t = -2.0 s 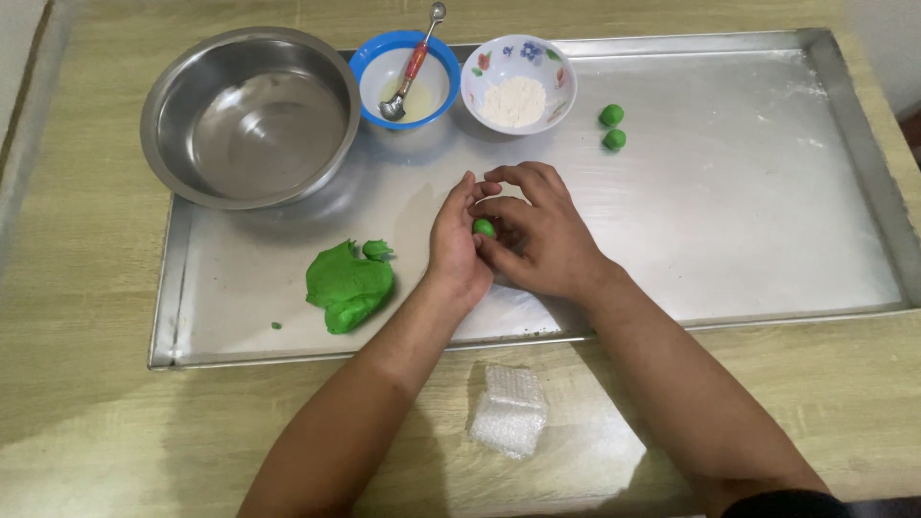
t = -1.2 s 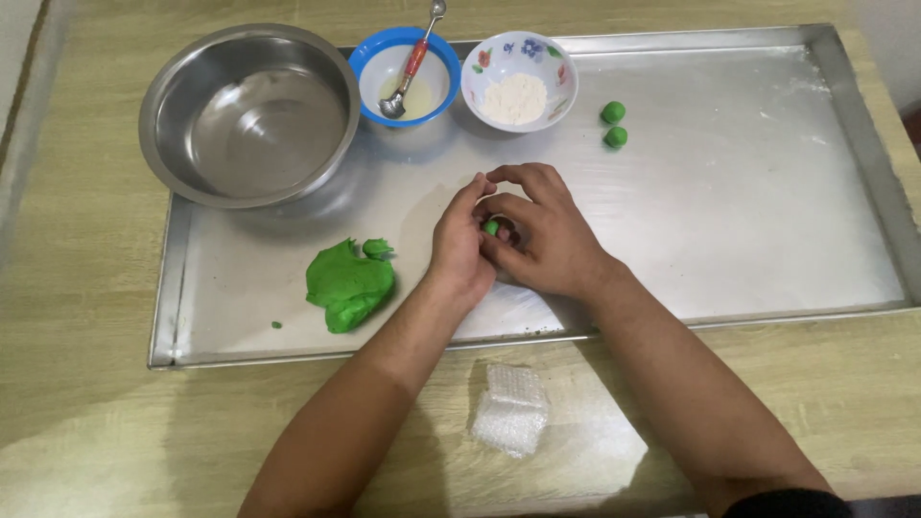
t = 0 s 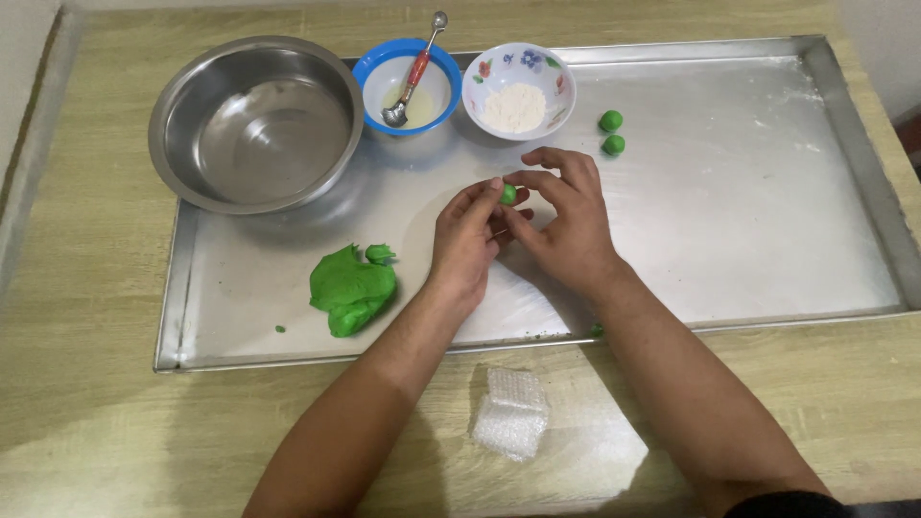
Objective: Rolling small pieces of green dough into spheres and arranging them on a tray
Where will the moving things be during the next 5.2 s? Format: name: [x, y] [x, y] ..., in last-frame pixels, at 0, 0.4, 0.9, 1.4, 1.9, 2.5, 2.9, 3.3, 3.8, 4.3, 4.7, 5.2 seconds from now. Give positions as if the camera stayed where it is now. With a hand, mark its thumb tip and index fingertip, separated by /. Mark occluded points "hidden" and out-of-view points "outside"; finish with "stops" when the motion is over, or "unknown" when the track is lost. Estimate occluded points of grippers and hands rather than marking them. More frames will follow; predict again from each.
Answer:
small green dough ball: [507, 194] [505, 191] [505, 189] [505, 190] [505, 192] hidden hidden hidden hidden hidden [508, 214] [507, 215]
left hand: [503, 178]/[507, 182] [520, 189]/[509, 186] [518, 187]/[511, 183] [518, 190]/[512, 186] [519, 190]/[513, 186] [512, 198]/[512, 198] [509, 201]/[510, 201] stops
right hand: [508, 207]/[510, 178] [509, 204]/[509, 179] [506, 204]/[508, 175] [505, 205]/[507, 177] [500, 214]/[499, 179] [489, 231]/[492, 187] stops

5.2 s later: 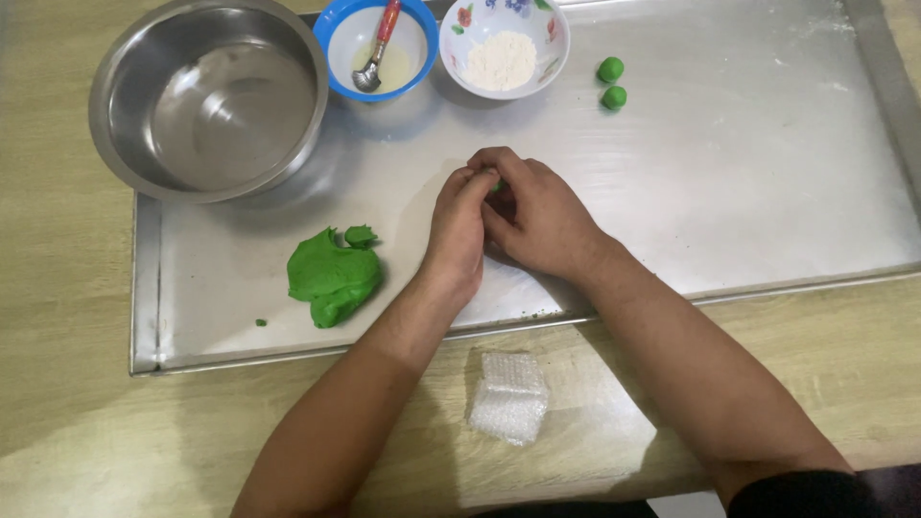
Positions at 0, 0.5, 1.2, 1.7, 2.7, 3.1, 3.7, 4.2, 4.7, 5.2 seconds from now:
small green dough ball: [495, 186] [496, 188] [488, 175] [493, 177] [493, 167] [493, 163] [498, 163] [497, 166] hidden hidden
left hand: [497, 171]/[496, 175] [500, 177]/[495, 181] [483, 164]/[490, 164] [493, 169]/[497, 169] [505, 167]/[495, 158] [504, 163]/[485, 150] [485, 161]/[494, 147] [488, 162]/[498, 149] [479, 159]/[520, 146] [464, 152]/[508, 199]
right hand: [473, 207]/[472, 162] [473, 210]/[470, 167] [476, 193]/[465, 155] [492, 190]/[488, 163] [499, 171]/[496, 161] [499, 168]/[498, 159] [500, 175]/[502, 146] [509, 186]/[496, 148] [486, 191]/[473, 128] [489, 183]/[483, 118]

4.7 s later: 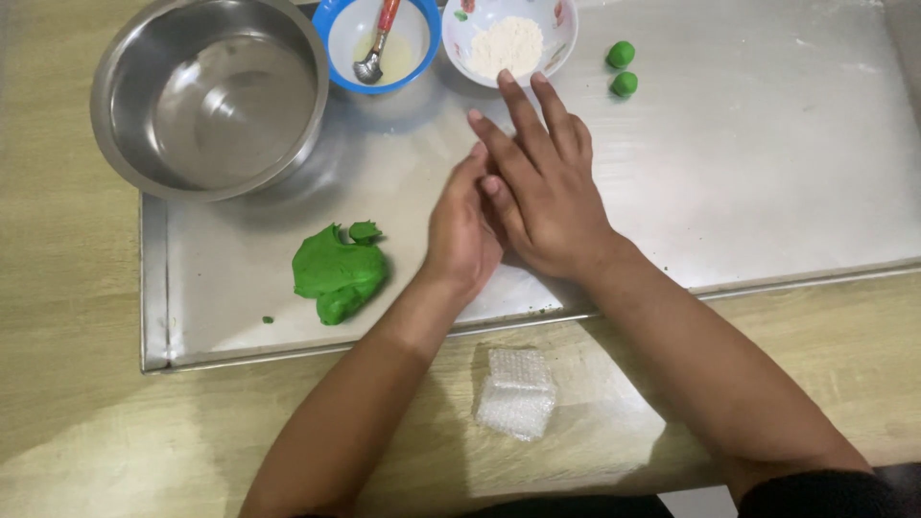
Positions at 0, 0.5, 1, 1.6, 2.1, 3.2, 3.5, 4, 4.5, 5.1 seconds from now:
small green dough ball: hidden hidden hidden hidden hidden hidden [527, 165] [507, 170] [506, 161] [510, 161]
left hand: [481, 145]/[524, 131] [465, 138]/[511, 186] [435, 138]/[509, 116] [441, 135]/[546, 127] [576, 222]/[540, 127] [541, 196]/[569, 161] [546, 175]/[535, 146] [527, 171]/[515, 151] [521, 166]/[502, 145] [519, 168]/[506, 147]
right hand: [488, 179]/[474, 112] [491, 170]/[484, 101] [518, 150]/[510, 87] [477, 193]/[448, 141] [597, 126]/[539, 67] [629, 73]/[506, 93] [561, 115]/[513, 103] [513, 151]/[511, 123] [514, 144]/[510, 125] [515, 141]/[515, 127]

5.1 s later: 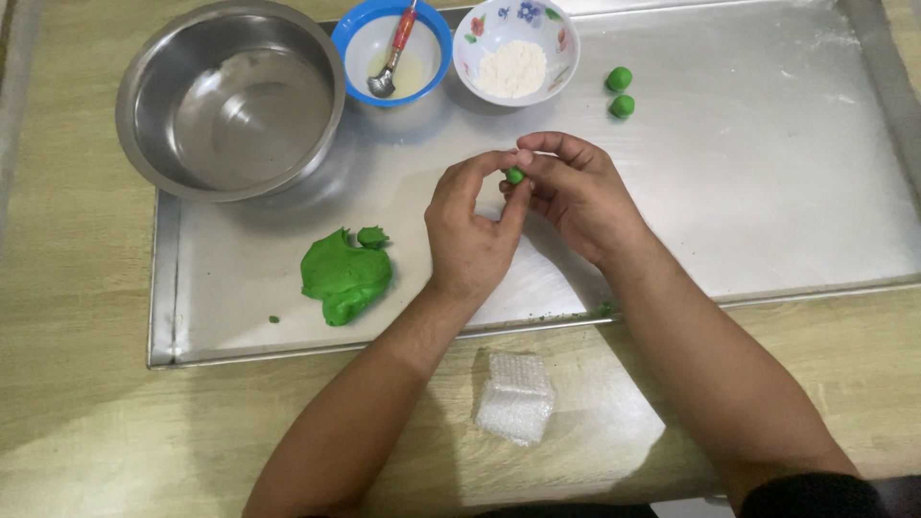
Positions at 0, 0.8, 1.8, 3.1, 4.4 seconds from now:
small green dough ball: [515, 174] [516, 179] hidden [534, 229] hidden
left hand: [524, 181]/[513, 160] [529, 185]/[517, 161] [541, 211]/[531, 166] [543, 236]/[550, 227] [523, 185]/[523, 159]
right hand: [521, 155]/[520, 143] [515, 156]/[518, 149] [518, 181]/[513, 165] [609, 103]/[597, 127] [508, 178]/[523, 140]

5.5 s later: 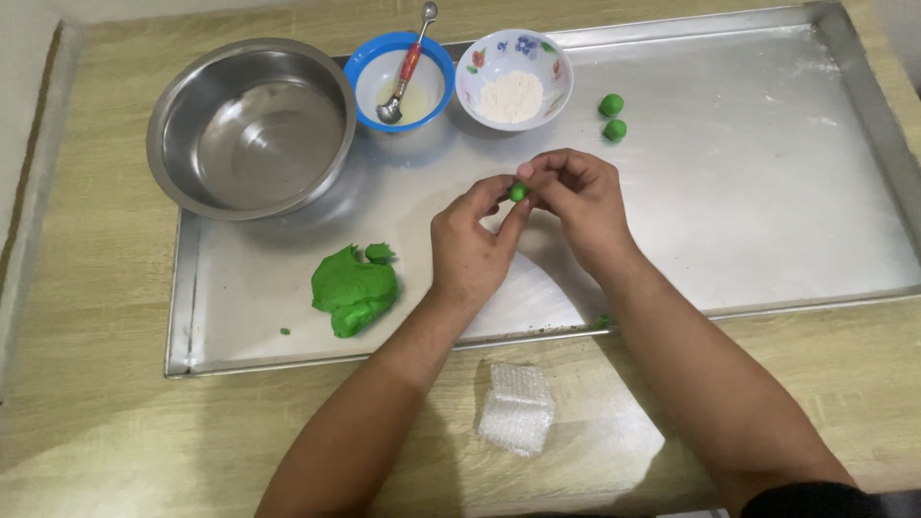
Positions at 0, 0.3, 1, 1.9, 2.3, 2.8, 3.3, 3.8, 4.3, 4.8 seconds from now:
small green dough ball: [517, 191] [511, 187] [506, 201] [696, 79] [637, 142] [631, 149] stops
small green dough piece: [378, 253] [378, 253] [378, 253] [378, 253] [378, 253] [378, 253] [378, 253] [406, 224] [438, 191] [499, 167]
left hand: [528, 204]/[517, 178] [513, 196]/[511, 173] [517, 203]/[514, 184] [499, 176]/[476, 143] [504, 207]/[495, 193] [511, 217]/[503, 202] [490, 189]/[485, 177] [397, 256]/[372, 240] [450, 197]/[445, 192] [508, 172]/[504, 161]
right hand: [521, 171]/[524, 170] [502, 198]/[514, 167] [509, 191]/[511, 166] [703, 86]/[702, 66] [645, 160]/[643, 124] [624, 159]/[637, 122] [559, 145]/[566, 132] [536, 178]/[541, 154] [525, 175]/[531, 150] [498, 164]/[502, 154]

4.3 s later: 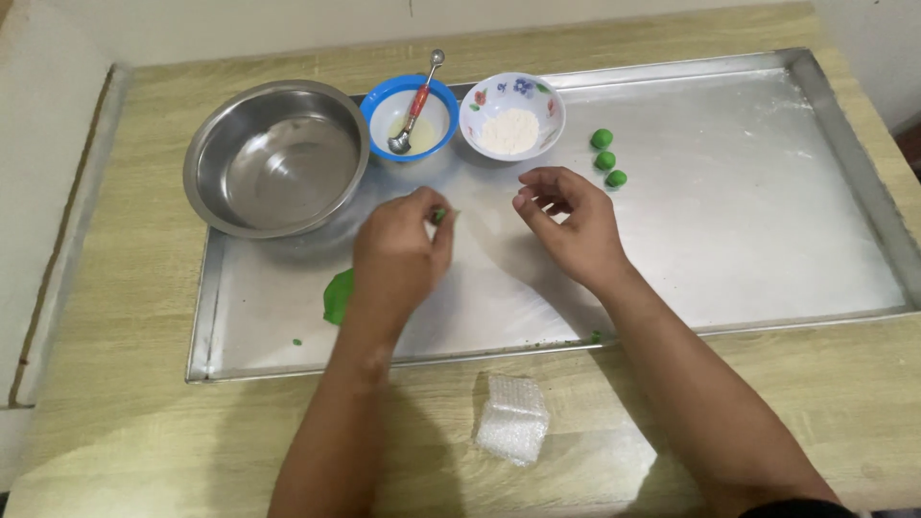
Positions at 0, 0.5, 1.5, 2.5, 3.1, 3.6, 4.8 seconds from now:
small green dough piece: [437, 216] [492, 195] [500, 197] [499, 203] [491, 211] [484, 218] [494, 209]
left hand: [449, 222]/[445, 217] [502, 199]/[498, 190] [491, 205]/[499, 186] [508, 211]/[499, 187] [495, 215]/[499, 203] [514, 213]/[507, 202] [505, 208]/[509, 189]
right hand: [517, 202]/[522, 180] [493, 193]/[496, 184] [499, 213]/[495, 174] [507, 193]/[522, 168] [490, 220]/[492, 173] [485, 228]/[489, 166] [486, 223]/[488, 178]

